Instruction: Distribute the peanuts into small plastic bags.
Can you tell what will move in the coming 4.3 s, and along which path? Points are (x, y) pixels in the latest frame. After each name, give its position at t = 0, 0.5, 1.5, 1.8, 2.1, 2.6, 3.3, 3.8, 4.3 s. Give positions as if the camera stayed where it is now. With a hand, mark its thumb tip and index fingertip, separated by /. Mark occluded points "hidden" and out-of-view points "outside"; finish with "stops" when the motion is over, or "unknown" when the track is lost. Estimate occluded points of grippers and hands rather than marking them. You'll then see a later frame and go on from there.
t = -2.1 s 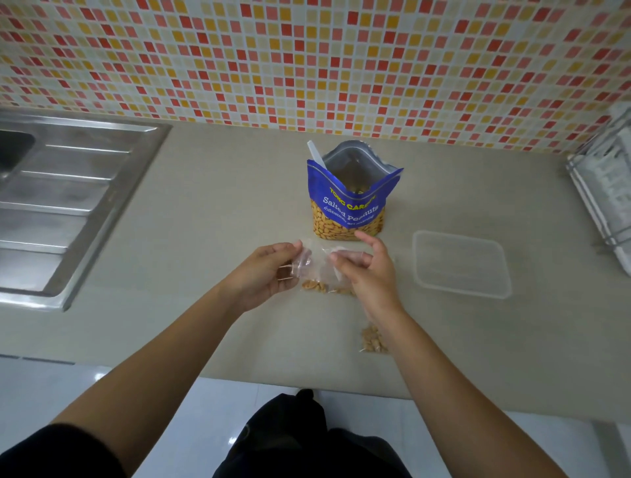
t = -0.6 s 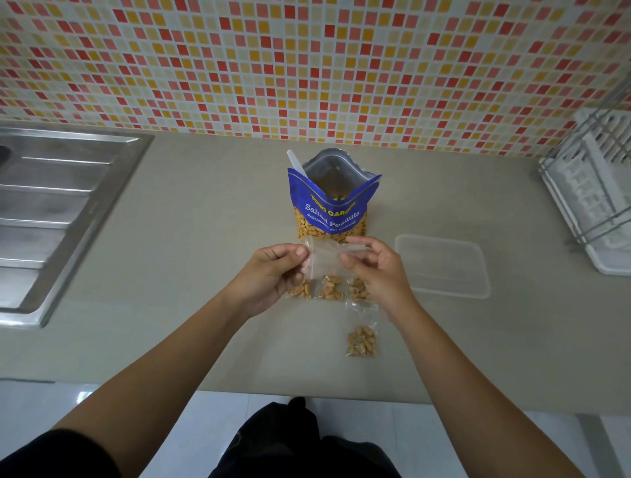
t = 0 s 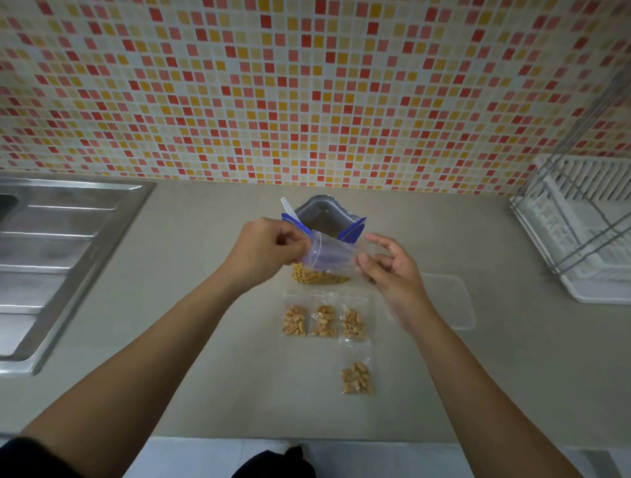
white plastic spoon: (292, 212) hidden hidden (310, 219) (314, 226) (327, 232) (306, 216) (306, 195) (348, 185)
small clear zip bag: (332, 255) (344, 235) (366, 228) (365, 229) (362, 230) (361, 229) (360, 229) (346, 226) (361, 217)
left hand: (301, 246)/(307, 251) (314, 224)/(320, 227) (304, 206)/(295, 201) (300, 191)/(300, 191) (321, 209)/(319, 201) (324, 215)/(319, 215) (279, 198)/(287, 203) (277, 175)/(286, 177) (342, 137)/(342, 147)
right hand: (360, 257)/(364, 237) (328, 256)/(351, 204) (346, 231)/(359, 210) (349, 230)/(360, 209) (351, 231)/(355, 214) (352, 232)/(355, 214) (339, 234)/(353, 211) (328, 230)/(344, 205) (338, 212)/(354, 196)

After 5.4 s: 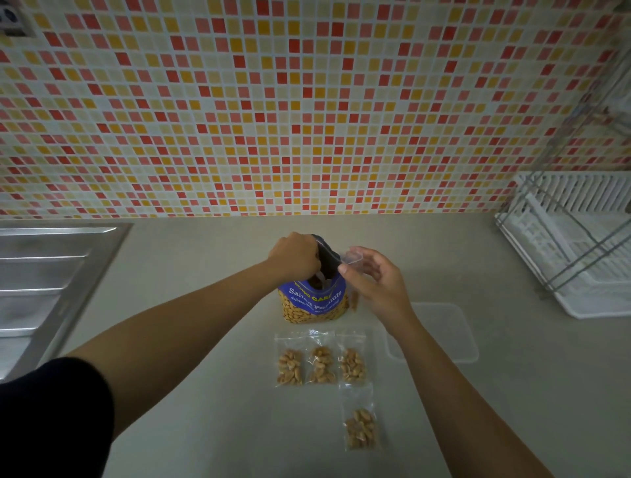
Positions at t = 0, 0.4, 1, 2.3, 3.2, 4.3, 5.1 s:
white plastic spoon: (320, 276) (316, 266) (303, 258) (313, 269) (292, 258) (309, 234) (303, 271)
small clear zip bag: (353, 273) (354, 274) (354, 274) (357, 274) (345, 273) (340, 266) (351, 273)
left hand: (315, 256)/(309, 263) (303, 255)/(303, 258) (273, 242)/(279, 246) (305, 252)/(304, 257) (265, 243)/(273, 249) (303, 199)/(303, 205) (304, 259)/(303, 256)
right hand: (342, 267)/(349, 250) (342, 266)/(350, 250) (342, 268)/(351, 250) (346, 266)/(351, 252) (327, 275)/(342, 248) (317, 265)/(331, 246) (349, 253)/(358, 251)

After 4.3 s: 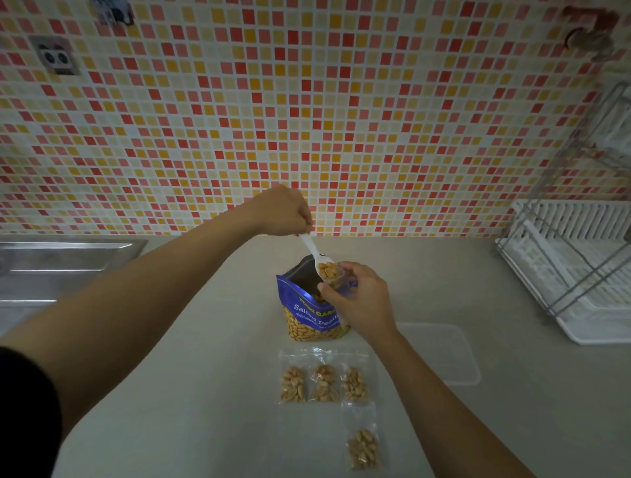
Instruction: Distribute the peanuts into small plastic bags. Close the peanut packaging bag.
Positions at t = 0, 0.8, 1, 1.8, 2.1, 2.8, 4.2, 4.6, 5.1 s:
white plastic spoon: (315, 252) (309, 288) (303, 281) (300, 276) (300, 276) (300, 276) (300, 276) (299, 282) (297, 291)
small clear zip bag: (344, 283) (355, 289) (365, 280) (331, 304) (328, 352) (316, 436) (307, 442) stops
left hand: (311, 220)/(311, 226) (310, 276)/(309, 274) (308, 252)/(310, 247) (330, 331)/(333, 327) (326, 366)/(330, 371) (312, 441)/(303, 442) (300, 370)/(299, 360) (301, 261)/(289, 254) (261, 309)/(264, 293)
right hand: (322, 282)/(336, 264) (353, 271)/(361, 269) (364, 260)/(371, 260) (337, 292)/(345, 286) (337, 329)/(339, 330) (322, 406)/(325, 404) (356, 386)/(352, 378) (345, 272)/(350, 263) (348, 273)/(346, 272)

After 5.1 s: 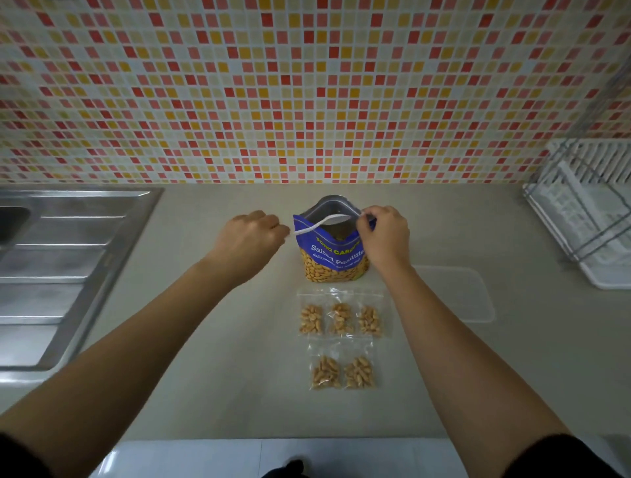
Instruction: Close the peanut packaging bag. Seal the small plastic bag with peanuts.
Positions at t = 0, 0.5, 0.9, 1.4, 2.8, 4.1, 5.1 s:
blue salted peanut pouch: (334, 244) (331, 245) (331, 245) (332, 242) (338, 244) (335, 241) (327, 173)
white plastic spoon: (315, 226) (267, 317) (267, 315) (263, 327) stops
left hand: (280, 246)/(282, 232) (261, 340)/(263, 352) (255, 324)/(249, 340) (319, 238)/(331, 205) (373, 218)/(363, 218) (307, 235)/(301, 228) (306, 167)/(291, 162)
right hand: (365, 213)/(363, 213) (367, 213)/(365, 213) (367, 213)/(365, 212) (353, 252)/(351, 215) (384, 224)/(384, 224) (360, 241)/(367, 231) (347, 174)/(360, 169)

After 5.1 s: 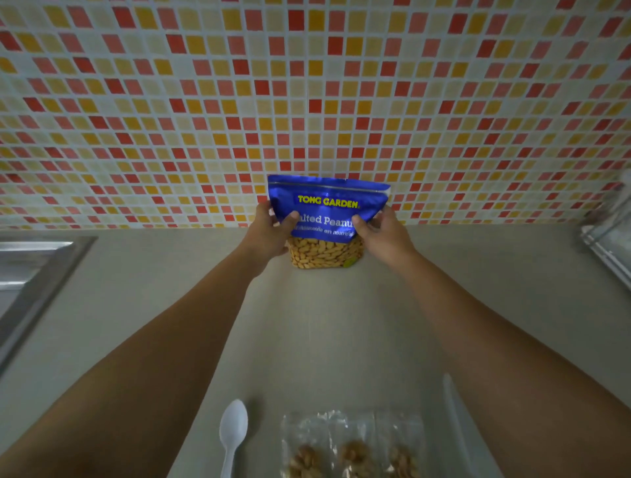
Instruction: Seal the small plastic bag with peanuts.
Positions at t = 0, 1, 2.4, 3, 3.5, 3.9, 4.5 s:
small clear zip bag: (305, 451) (305, 459) outside outside outside outside outside
small clear zip bag: (354, 448) (354, 448) (354, 448) (354, 448) (354, 448) (356, 456) (378, 471)
left hand: (295, 212)/(274, 203) (296, 425)/(285, 401) (296, 463)/(298, 431) outside/(296, 462) (296, 460)/(263, 447) (344, 424)/(333, 392) (365, 456)/(366, 425)
right hand: (354, 220)/(370, 212) (315, 431)/(318, 410) outside (313, 417)/(318, 413) (335, 401)/(331, 394) (365, 433)/(369, 403) (394, 455)/(396, 451)

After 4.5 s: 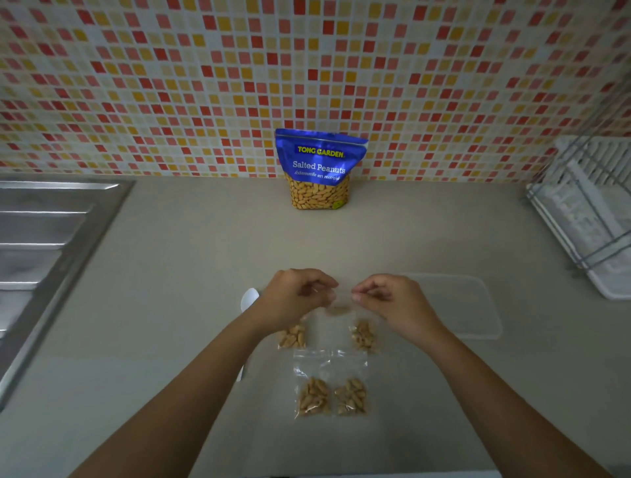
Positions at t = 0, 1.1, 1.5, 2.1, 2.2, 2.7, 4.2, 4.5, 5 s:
small clear zip bag: (340, 301) (341, 289) (332, 320) (351, 336) stops
small clear zip bag: (364, 331) (364, 331) (364, 331) (364, 331) (364, 327) (374, 312) (364, 307) (354, 323) (355, 324)
left hand: (334, 296)/(336, 284) (329, 265)/(323, 264) (320, 330)/(315, 319) (338, 305)/(335, 290) (350, 308)/(347, 289) (361, 300)/(359, 297) (349, 320)/(341, 305) (340, 323)/(339, 320) (317, 379)/(302, 375)
right hand: (351, 297)/(352, 293) (347, 263)/(350, 266) (338, 291)/(338, 290) (374, 294)/(369, 284) (374, 307)/(374, 295) (377, 296)/(378, 294) (375, 279)/(373, 280) (372, 295)/(371, 294) (354, 366)/(369, 365)

